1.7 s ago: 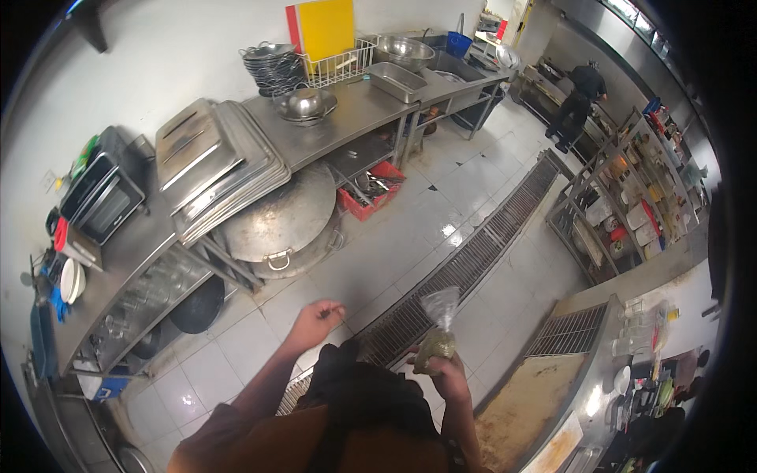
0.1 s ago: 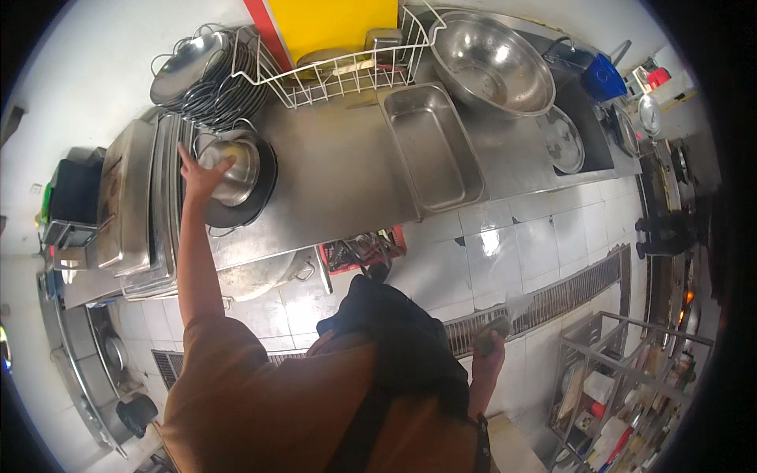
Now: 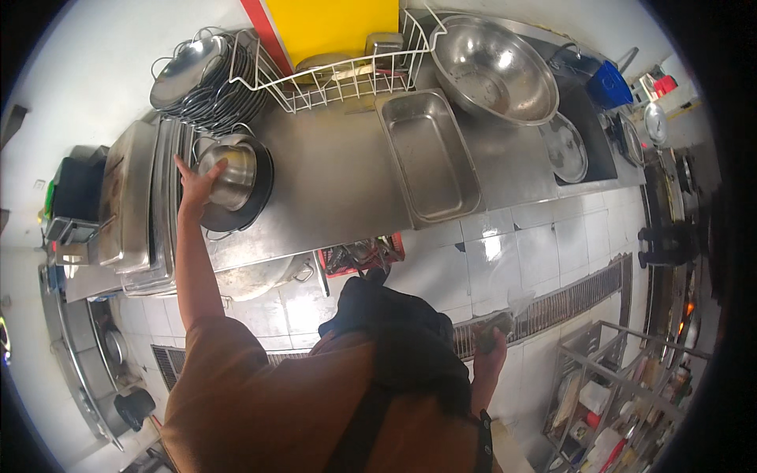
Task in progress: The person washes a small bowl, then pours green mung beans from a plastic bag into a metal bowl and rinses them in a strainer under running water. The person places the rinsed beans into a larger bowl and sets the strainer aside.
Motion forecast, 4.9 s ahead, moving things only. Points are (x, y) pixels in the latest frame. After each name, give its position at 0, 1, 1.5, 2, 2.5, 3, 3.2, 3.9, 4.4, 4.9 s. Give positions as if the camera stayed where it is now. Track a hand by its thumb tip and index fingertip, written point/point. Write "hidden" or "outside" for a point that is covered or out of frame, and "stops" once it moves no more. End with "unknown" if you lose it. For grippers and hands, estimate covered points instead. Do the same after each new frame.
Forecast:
small steel bowl: (229, 176) (203, 180) (202, 166) (540, 171) (561, 162) (586, 138) (586, 138) (551, 156) (532, 164) (524, 163)
plastic bag of green mung beans: (492, 332) (558, 274) (557, 284) (576, 292) (582, 275) (588, 214) (579, 191) (586, 165) (583, 174) (536, 159)
left hand: (224, 161)/(175, 158) (201, 203)/(200, 210) (210, 197)/(197, 190) (472, 168)/(471, 165) (513, 179)/(501, 183) (529, 176)/(528, 167) (561, 175)/(562, 162) (546, 203)/(534, 177) (531, 205)/(518, 197) (516, 208)/(517, 205)
right hand: (494, 331)/(492, 321) (560, 276)/(554, 268) (558, 286)/(548, 279) (584, 294)/(572, 278) (591, 276)/(573, 259) (596, 214)/(575, 204) (585, 191)/(567, 181) (582, 169)/(572, 151) (581, 175)/(572, 162) (537, 170)/(536, 147)

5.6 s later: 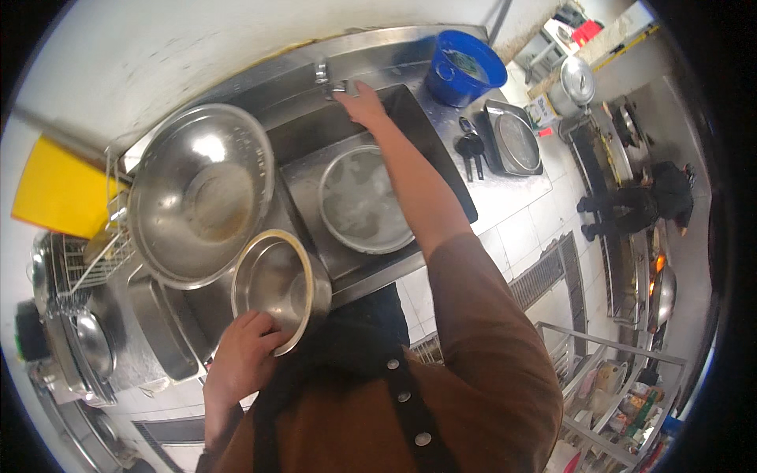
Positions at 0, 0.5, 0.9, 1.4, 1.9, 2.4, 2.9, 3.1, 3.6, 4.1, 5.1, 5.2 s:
small steel bowl: (279, 290) (336, 204) (318, 139) (325, 143) (314, 158) (336, 154) (310, 124) (318, 152) (320, 140) (325, 150) (324, 152) (333, 155)
curved chrome faucet: (322, 70) (305, 63) stops
left hand: (273, 356)/(290, 337) (348, 254)/(338, 246) (340, 173)/(333, 168) (343, 153)/(338, 151) (351, 173)/(346, 160) (309, 136)/(313, 143) (335, 143)/(328, 121) (307, 132)/(295, 128) (303, 164)/(286, 168) (300, 157)/(286, 146) (330, 179)/(323, 178) (325, 180)/(314, 174)
right hand: (337, 100)/(353, 86) (329, 122)/(327, 108) (336, 154)/(328, 146) (345, 159)/(337, 159) (346, 160)/(341, 156) (343, 127)/(335, 137) (329, 116)/(320, 126) (320, 125)/(312, 140) (310, 168)/(311, 165) (344, 160)/(339, 168) (341, 158)/(336, 159) (349, 163)/(344, 155)

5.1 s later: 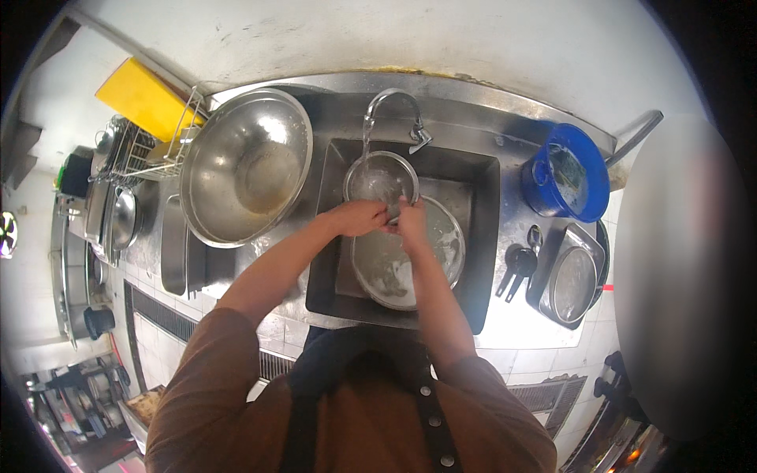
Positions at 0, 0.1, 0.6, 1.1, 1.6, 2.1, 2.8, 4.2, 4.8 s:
small steel bowl: (381, 187) (387, 194) (383, 204) (358, 195) (372, 194) (369, 181) (392, 215) (358, 182) (386, 194)
yellow and green sponge: (568, 171) (568, 171) (568, 171) (568, 171) (568, 171) (554, 154) (384, 220) (366, 171) (370, 196)
left hand: (380, 211)/(377, 204) (371, 211)/(368, 198) (362, 226)/(363, 209) (356, 193)/(355, 170) (349, 226)/(332, 197) (356, 211)/(360, 208) (364, 229)/(365, 207) (378, 197)/(376, 186) (389, 225)/(386, 216)
right hand: (396, 199)/(394, 196) (403, 206)/(406, 195) (407, 215)/(412, 193) (361, 189)/(361, 183) (409, 155)/(408, 144) (560, 159)/(570, 150) (390, 221)/(388, 211) (379, 206)/(385, 182) (403, 213)/(404, 196)

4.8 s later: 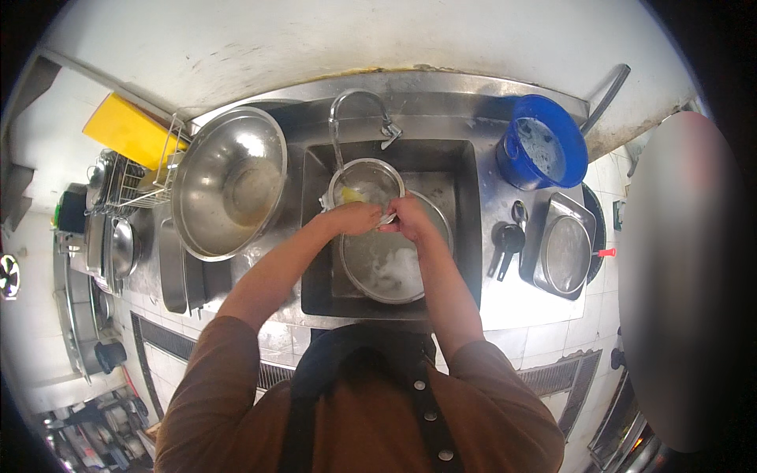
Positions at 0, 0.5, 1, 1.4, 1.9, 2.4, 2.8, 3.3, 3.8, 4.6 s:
small steel bowl: (367, 192) (372, 189) (378, 217) (366, 215) (346, 192) (337, 183) (351, 178) (346, 178) (356, 176) (359, 181)
yellow and green sponge: (352, 196) (355, 184) (358, 169) (346, 141) hidden hidden hidden hidden hidden hidden
left hand: (375, 222)/(371, 214) (383, 217)/(386, 205) (354, 179)/(356, 163) (332, 155)/(325, 148) (330, 209)/(333, 198) (332, 193)/(352, 198) (314, 168)/(324, 169) (327, 169)/(324, 156) (346, 172)/(336, 151) (339, 186)/(332, 168)
right hand: (384, 208)/(385, 191) (389, 205)/(391, 185) (401, 229)/(399, 232) (388, 232)/(386, 232) (361, 173)/(366, 156) (362, 152)/(357, 155) (373, 164)/(371, 168) (368, 158)/(365, 163) (376, 154)/(372, 156) (376, 158)/(371, 159)

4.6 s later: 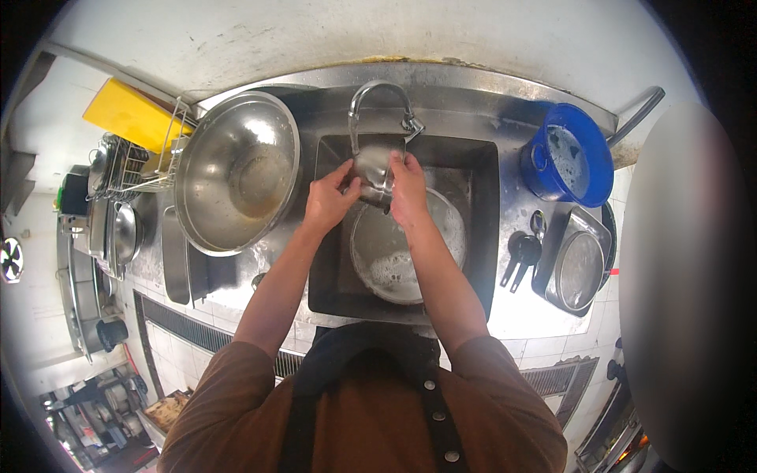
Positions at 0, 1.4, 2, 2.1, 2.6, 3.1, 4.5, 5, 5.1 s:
small steel bowl: (376, 177) (354, 196) (361, 179) (368, 178) (369, 185) (345, 181) (220, 299) (223, 280) (223, 280)
left hand: (355, 182)/(349, 162) (371, 164)/(380, 176) (382, 178)/(383, 177) (381, 192)/(384, 185) (345, 203)/(336, 181) (333, 205)/(319, 191) (215, 320)/(212, 314) (279, 317)/(278, 309) (293, 312)/(294, 303)
right hand: (396, 155)/(389, 154) (370, 202)/(376, 187) (376, 198)/(397, 168) (382, 196)/(405, 164) (393, 200)/(395, 185) (374, 175)/(379, 162) (343, 182)/(347, 167) (447, 271)/(448, 264) (462, 299)/(462, 294)

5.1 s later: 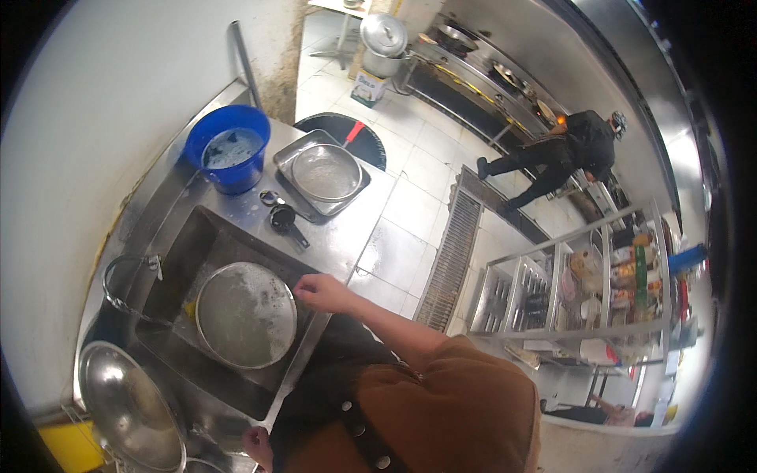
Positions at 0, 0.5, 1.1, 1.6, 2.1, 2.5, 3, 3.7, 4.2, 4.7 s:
long metal ladle: hidden hidden hidden (464, 44) (464, 44) (464, 44) (464, 44) (464, 43) (479, 44) (480, 48)
shallow dish of yellow food: hidden hidden hidden (432, 40) (432, 40) (432, 40) (432, 40) (432, 40) (431, 44) (453, 41)
left hand: (266, 436)/(260, 431) (277, 327)/(269, 334) (227, 263)/(219, 260) (378, 107)/(382, 100) (432, 84)/(434, 82) (427, 91)/(428, 90) (415, 61)/(414, 61) (430, 40)/(429, 39) (427, 52)/(426, 48) (455, 41)/(454, 46)
right hand: (297, 293)/(297, 291) (420, 298)/(423, 300) (469, 222)/(475, 226) (463, 203)/(471, 207) (471, 196)/(477, 202) (474, 98)/(479, 102) (465, 68)/(468, 71) (461, 45)/(464, 44) (483, 45)/(485, 47) (480, 50)/(484, 52)

